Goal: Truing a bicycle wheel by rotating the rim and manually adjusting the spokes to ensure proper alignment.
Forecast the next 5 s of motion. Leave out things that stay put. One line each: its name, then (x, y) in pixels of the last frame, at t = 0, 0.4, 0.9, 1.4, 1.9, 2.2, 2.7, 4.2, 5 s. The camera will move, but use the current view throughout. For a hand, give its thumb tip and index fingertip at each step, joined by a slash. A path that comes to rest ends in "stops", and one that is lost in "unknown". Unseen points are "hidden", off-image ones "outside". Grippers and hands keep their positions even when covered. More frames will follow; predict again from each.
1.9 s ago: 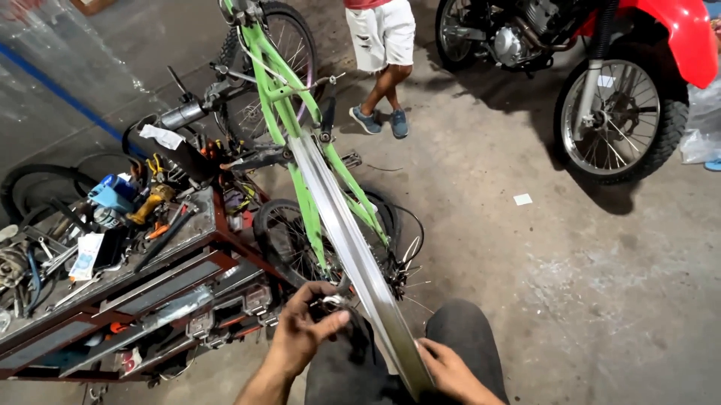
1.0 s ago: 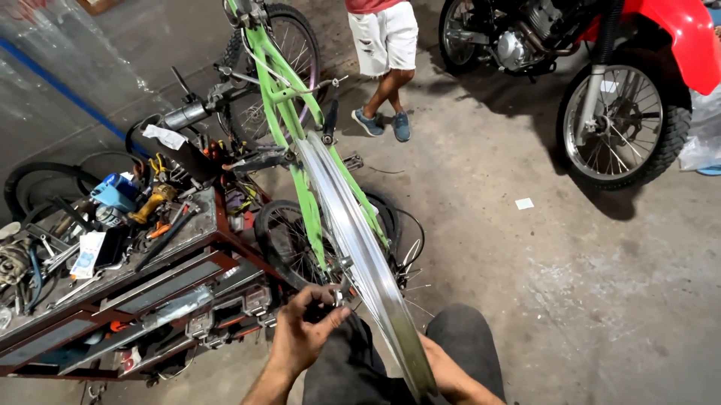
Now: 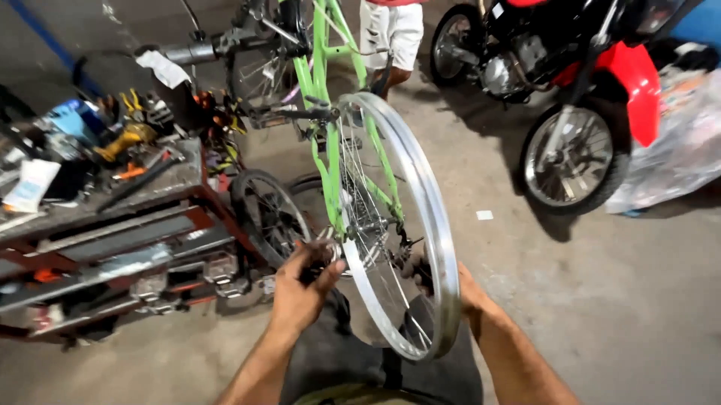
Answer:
silver spoked bicycle wheel without tire: (392, 227) (375, 224) (368, 222) (366, 222) (360, 228) (374, 227) (370, 230) (369, 223) (358, 214)
small round metal spoke wrench: (331, 252) (368, 194) (389, 164) (391, 177) (401, 194) (409, 205) (405, 206) (390, 179) (400, 203)
left hand: (343, 264)/(334, 249) (382, 206)/(366, 192) (402, 175)/(382, 155) (404, 181)/(388, 165) (403, 202)/(409, 179) (412, 183)/(418, 190) (410, 210)/(406, 188) (382, 177)/(393, 179) (410, 206)/(394, 190)
right hand: (428, 275)/(408, 272) (428, 227)/(428, 177) (423, 257)/(431, 206) (420, 266)/(426, 217) (394, 245)/(423, 168) (417, 245)/(442, 187) (404, 244)/(433, 190) (404, 281)/(414, 215) (412, 238)/(423, 214)

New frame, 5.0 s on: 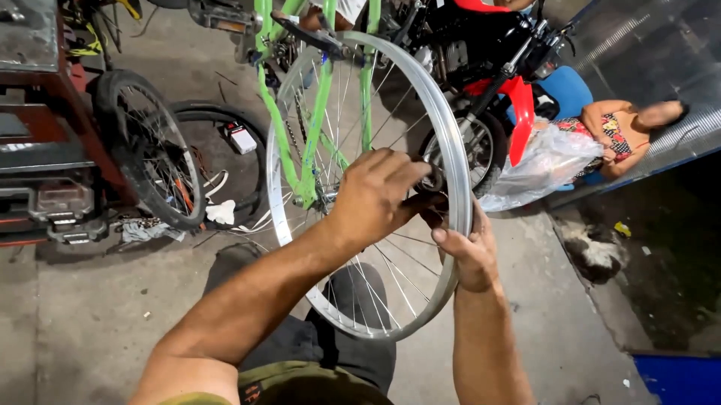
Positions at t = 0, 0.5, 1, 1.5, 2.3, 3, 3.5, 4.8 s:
silver spoked bicycle wheel without tire: (367, 188) (384, 188) (388, 190) (399, 207) (384, 211) (367, 223) (371, 208) (405, 219)
small round metal spoke wrench: (426, 189) (427, 189) (431, 197) (434, 197) (433, 230) (422, 159) (429, 161) (414, 182)
left hand: (435, 194)/(426, 173) (432, 203)/(430, 183) (437, 182)/(428, 195) (438, 178)/(423, 203) (434, 246)/(427, 227) (420, 147)/(408, 157) (434, 163)/(425, 152) (415, 161)/(402, 159)
right hand: (433, 229)/(444, 205) (431, 238)/(463, 168) (425, 245)/(450, 197) (446, 210)/(435, 182) (430, 223)/(435, 199) (433, 214)/(427, 164) (435, 209)/(437, 150) (441, 211)/(429, 174)

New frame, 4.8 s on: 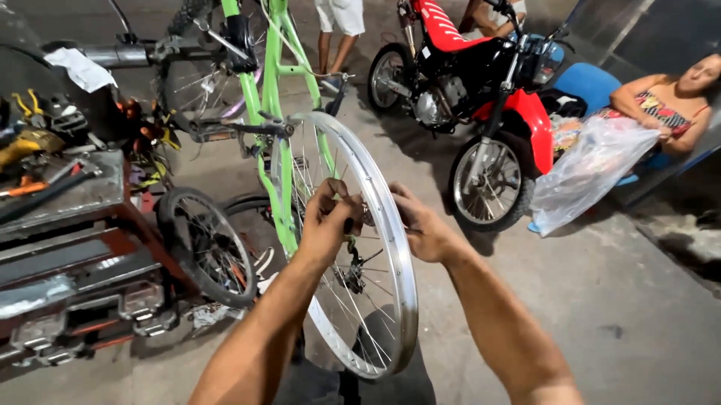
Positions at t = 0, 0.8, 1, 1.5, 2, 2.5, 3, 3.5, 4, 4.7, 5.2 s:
silver spoked bicycle wheel without tire: (351, 245) (353, 244) (344, 245) (335, 253) (338, 257) (362, 255) (374, 249) (363, 252) (358, 251) (362, 242) (357, 248)
small round metal spoke wrench: (363, 211) (366, 219) (367, 225) (369, 246) (355, 211) (354, 213) (359, 232) (348, 231) (348, 233) (357, 235) (349, 233)
left hand: (356, 194)/(347, 195) (363, 213)/(369, 233) (366, 213)/(361, 245) (385, 258)/(373, 231) (370, 220)/(355, 203) (366, 221)/(362, 214) (358, 203)/(366, 218) (352, 202)/(352, 216) (341, 209)/(346, 237) (368, 238)/(365, 214) (349, 211)/(350, 225)
right hand: (379, 230)/(367, 202) (410, 216)/(388, 240) (375, 246)/(370, 238) (363, 216)/(360, 186) (346, 240)/(357, 223) (370, 252)/(374, 194) (373, 254)/(390, 195) (369, 257)/(389, 195) (368, 258)/(382, 199) (367, 261)/(377, 203) (367, 258)/(388, 203)

